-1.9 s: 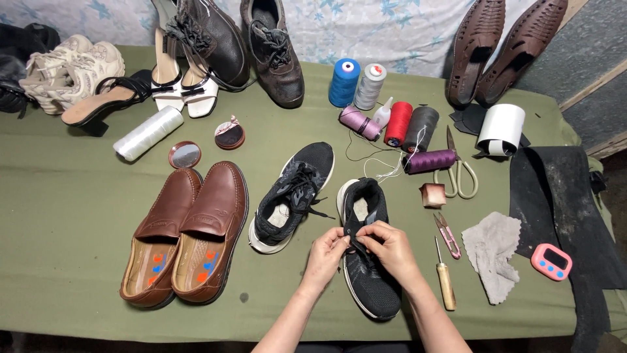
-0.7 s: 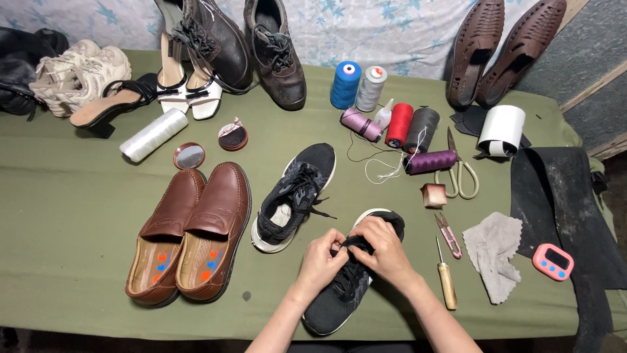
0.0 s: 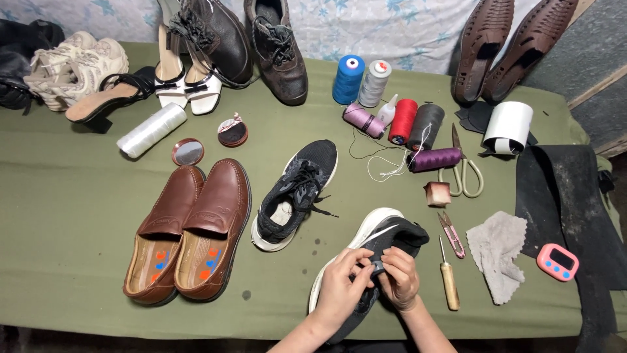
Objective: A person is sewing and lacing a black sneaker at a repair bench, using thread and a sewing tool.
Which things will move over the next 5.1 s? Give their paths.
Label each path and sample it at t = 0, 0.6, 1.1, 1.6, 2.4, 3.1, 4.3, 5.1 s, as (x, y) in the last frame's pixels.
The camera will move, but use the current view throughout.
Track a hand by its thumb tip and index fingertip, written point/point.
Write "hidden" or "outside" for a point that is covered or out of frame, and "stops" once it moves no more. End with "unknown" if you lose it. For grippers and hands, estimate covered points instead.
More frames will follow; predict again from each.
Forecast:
black sneaker with white sole: (366, 272) (363, 273) (359, 274) (359, 273) (355, 273) stops
left hand: (370, 267)/(373, 258) (368, 267)/(367, 269) (356, 258)/(355, 258) (359, 260)/(354, 265) (356, 257)/(354, 256) (354, 255)/(353, 255) (352, 253)/(352, 255) (355, 248)/(349, 253)
right hand: (380, 273)/(385, 266) (378, 268)/(381, 262) (370, 264)/(372, 258) (372, 264)/(372, 260) (365, 260)/(365, 256) (365, 260)/(364, 256) (364, 260)/(364, 256) (363, 256)/(362, 249)

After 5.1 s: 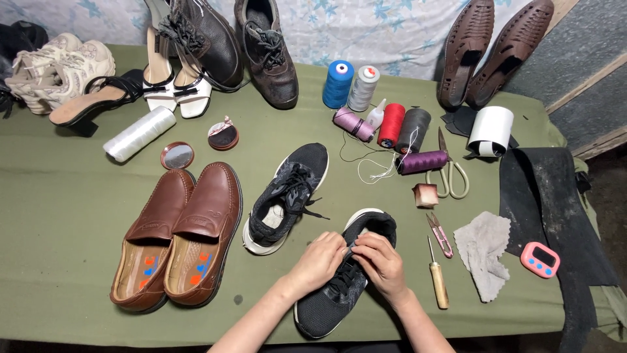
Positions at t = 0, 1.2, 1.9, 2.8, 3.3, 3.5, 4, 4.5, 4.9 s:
black sneaker with white sole: (346, 273) (357, 258) (356, 259) (361, 255) (362, 255) (363, 254) (362, 257) (363, 257) (357, 255)
left hand: (346, 248)/(341, 254) (336, 265)/(329, 266) (378, 234)/(383, 222) (387, 235)/(392, 236) (382, 236)/(380, 235) (382, 237)/(380, 237) (377, 243)/(377, 244) (368, 247)/(373, 254) (372, 255)/(368, 243)
right hand: (355, 255)/(354, 248) (376, 242)/(375, 240) (381, 238)/(379, 245) (408, 235)/(403, 226) (386, 231)/(390, 240) (387, 233)/(389, 243) (390, 240)/(397, 249) (390, 237)/(392, 246) (369, 226)/(367, 214)

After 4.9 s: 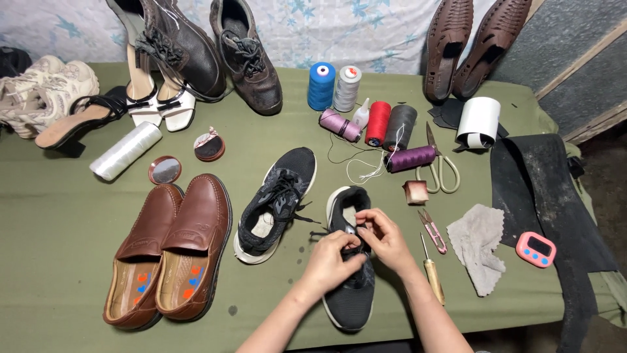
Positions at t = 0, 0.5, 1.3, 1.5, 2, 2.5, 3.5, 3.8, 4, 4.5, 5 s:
black sneaker with white sole: (349, 259) (347, 260) (352, 264) (353, 265) (352, 265) (353, 265) (359, 263) (358, 265) (358, 265) (354, 284) (353, 246)
left hand: (364, 258)/(359, 246) (355, 248)/(358, 243) (363, 255)/(365, 251) (364, 256)/(365, 252) (366, 251)/(365, 253) (366, 248)/(362, 253) (327, 248)/(330, 250) (338, 251)/(331, 234) (369, 264)/(366, 224) (349, 279)/(352, 282) (336, 247)/(346, 241)
right hand: (358, 229)/(357, 217) (366, 246)/(360, 244) (371, 253)/(369, 252) (372, 253)/(373, 255) (376, 259)/(375, 259) (374, 254)/(373, 255) (398, 240)/(384, 247) (392, 240)/(379, 239) (391, 236)/(377, 236) (355, 297)/(374, 238) (385, 266)/(401, 229)

